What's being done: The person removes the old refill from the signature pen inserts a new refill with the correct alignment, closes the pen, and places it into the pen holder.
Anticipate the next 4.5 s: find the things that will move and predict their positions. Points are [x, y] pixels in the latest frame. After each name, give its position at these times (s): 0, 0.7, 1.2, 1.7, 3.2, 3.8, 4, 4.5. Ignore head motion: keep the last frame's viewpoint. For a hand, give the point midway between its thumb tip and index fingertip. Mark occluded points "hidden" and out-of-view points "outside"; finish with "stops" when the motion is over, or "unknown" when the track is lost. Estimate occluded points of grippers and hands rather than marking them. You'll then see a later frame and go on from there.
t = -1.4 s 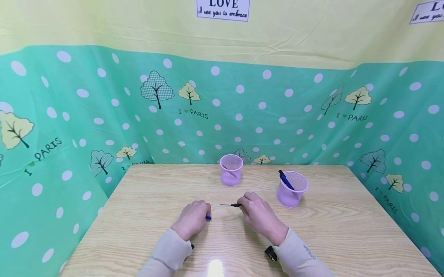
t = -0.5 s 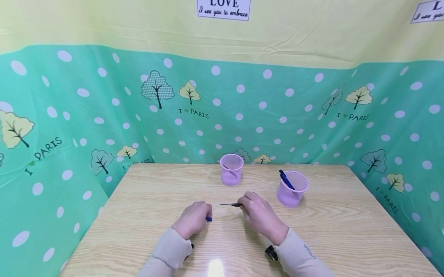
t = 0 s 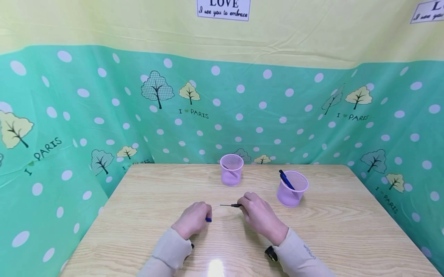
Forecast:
left hand: [201, 223] [202, 223] [203, 223] [208, 216] [215, 204] [216, 207] stops

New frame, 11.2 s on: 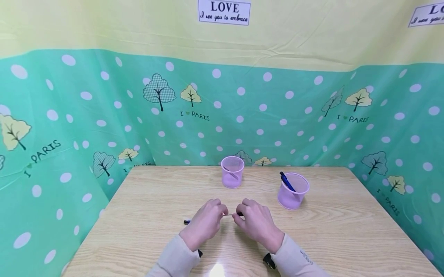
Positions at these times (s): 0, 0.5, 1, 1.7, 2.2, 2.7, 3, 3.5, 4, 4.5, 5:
thin pen refill: [228, 215] [228, 214] [227, 213] [227, 213] [226, 212] [224, 210] [222, 210] [220, 210] [218, 210] [218, 212] [217, 214]
left hand: [221, 217] [219, 216] [219, 216] [217, 214] [215, 214] [212, 214] [210, 215] [207, 213] [205, 212] [205, 214] [204, 217]

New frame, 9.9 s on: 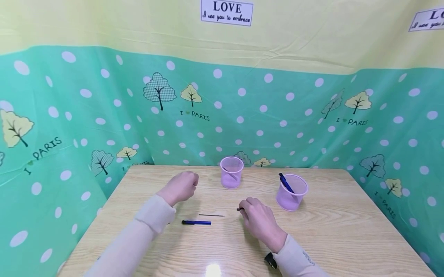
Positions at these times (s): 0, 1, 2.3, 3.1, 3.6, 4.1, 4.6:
left hand: [191, 189] [212, 184] [226, 172] [230, 175] [230, 177] stops

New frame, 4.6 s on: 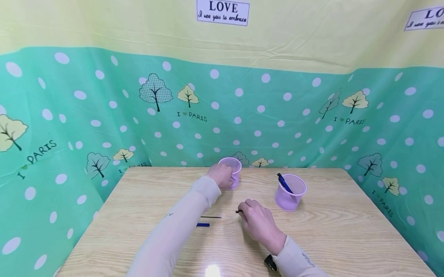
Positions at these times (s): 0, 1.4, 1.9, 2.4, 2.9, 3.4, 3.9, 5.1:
left hand: [229, 182] [230, 180] [229, 179] [227, 178] [225, 178] [226, 175] [227, 174] [234, 172]

